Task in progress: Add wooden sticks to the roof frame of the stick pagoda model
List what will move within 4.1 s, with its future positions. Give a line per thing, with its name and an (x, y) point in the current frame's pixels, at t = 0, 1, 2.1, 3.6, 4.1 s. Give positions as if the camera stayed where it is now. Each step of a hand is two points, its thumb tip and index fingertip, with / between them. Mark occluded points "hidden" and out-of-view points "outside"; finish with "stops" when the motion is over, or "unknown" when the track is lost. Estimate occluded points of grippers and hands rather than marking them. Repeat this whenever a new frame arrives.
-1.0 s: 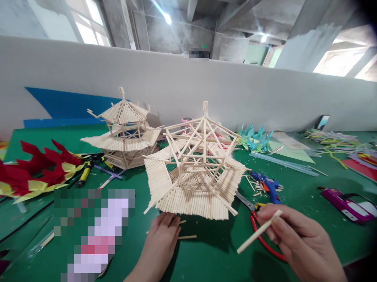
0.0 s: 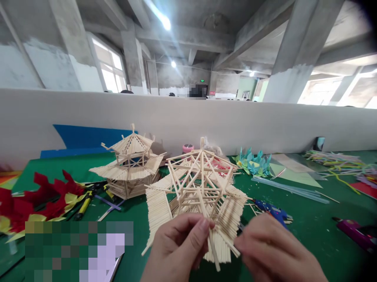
short wooden stick: (209, 229) (215, 195) (205, 172) stops
left hand: (215, 220)/(214, 232) (222, 202)/(225, 216) (204, 196)/(210, 192) (202, 195)/(210, 187) (200, 193)/(209, 185)
right hand: (243, 244)/(234, 232) (213, 181)/(210, 163) (210, 162)/(209, 164) (214, 177)/(201, 164) (219, 177)/(206, 164)

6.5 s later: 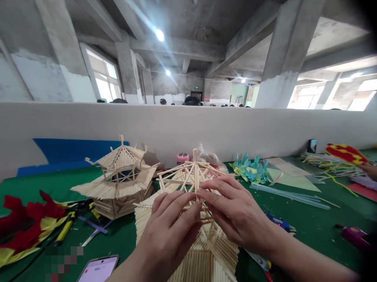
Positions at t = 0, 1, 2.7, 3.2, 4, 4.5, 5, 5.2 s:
short wooden stick: (197, 186) (196, 185) hidden hidden (280, 232) (266, 225) (259, 220) (258, 220)
blue hot glue gun: (280, 223) hidden (283, 231) (295, 220) (292, 218) (292, 219) (284, 219) (285, 219)
left hand: (193, 217)/(204, 205) (194, 218)/(203, 213) unknown
right hand: (211, 209)/(194, 195) (203, 190)/(206, 199) (291, 245)/(297, 239) (299, 230)/(300, 240) (305, 236)/(309, 251) (303, 234)/(299, 238) (295, 242)/(292, 248) (294, 244)/(287, 238)

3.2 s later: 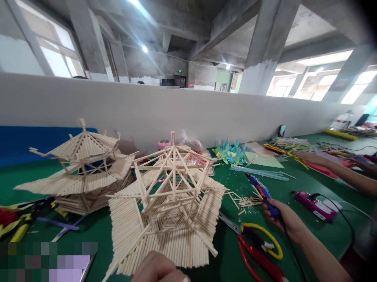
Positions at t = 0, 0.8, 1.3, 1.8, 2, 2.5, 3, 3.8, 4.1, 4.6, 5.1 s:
short wooden stick: hidden (251, 204) (240, 200) (234, 196) (234, 196) (237, 204) (237, 203) (234, 206) (233, 221) (210, 207) (170, 182)
blue hot glue gun: (263, 193) (260, 191) (261, 192) (254, 193) (255, 192) (260, 189) (258, 197) (270, 194) (309, 162) (269, 144) (223, 157)
right hand: (265, 200)/(265, 207) (269, 204)/(271, 215) (268, 202)/(265, 206) (261, 209)/(259, 215) (261, 211)/(256, 207) (263, 205)/(262, 208) (265, 212)/(264, 219) (277, 206)/(269, 206) (296, 181)/(301, 175) (266, 174)/(265, 173) (224, 185)/(223, 174)

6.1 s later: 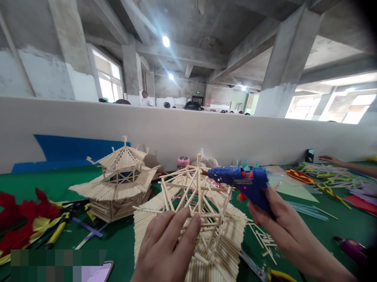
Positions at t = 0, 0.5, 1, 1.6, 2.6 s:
blue hot glue gun: (245, 180) (244, 178) (246, 184) (248, 191) (255, 209)
right hand: (252, 208)/(245, 190) (251, 206)/(245, 188) (253, 213)/(246, 192) (258, 222)/(249, 197) (266, 241)/(258, 227)

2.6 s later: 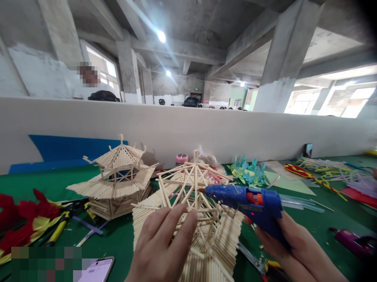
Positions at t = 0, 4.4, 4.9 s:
short wooden stick: (196, 190) hidden (203, 204)
blue hot glue gun: (250, 203) (272, 233) (262, 237)
right hand: (260, 234)/(254, 220) (282, 245)/(279, 242) (256, 216)/(250, 215)

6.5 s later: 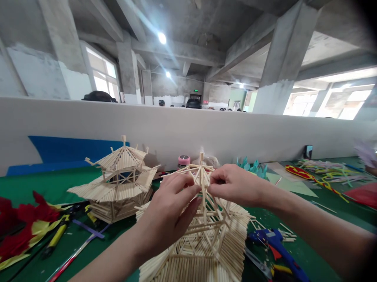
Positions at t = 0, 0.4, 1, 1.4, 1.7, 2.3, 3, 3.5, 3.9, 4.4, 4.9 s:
left hand: (197, 199)/(205, 193) (197, 201)/(207, 195) (195, 204)/(206, 197) (194, 205)/(206, 197) (195, 206)/(206, 197) (199, 215)/(208, 198) (209, 223)/(210, 200) (210, 223)/(209, 198) (209, 225)/(207, 199) (205, 220)/(212, 210) (205, 219)/(212, 209)
right hand: (212, 190)/(223, 195) (213, 191)/(223, 197) (214, 190)/(223, 197) (213, 191)/(221, 198) (212, 189)/(222, 199) (214, 190)/(224, 199) (214, 191)/(223, 199) (214, 192)/(223, 201) (215, 195)/(226, 203) (212, 189)/(219, 200) (214, 196)/(223, 207)

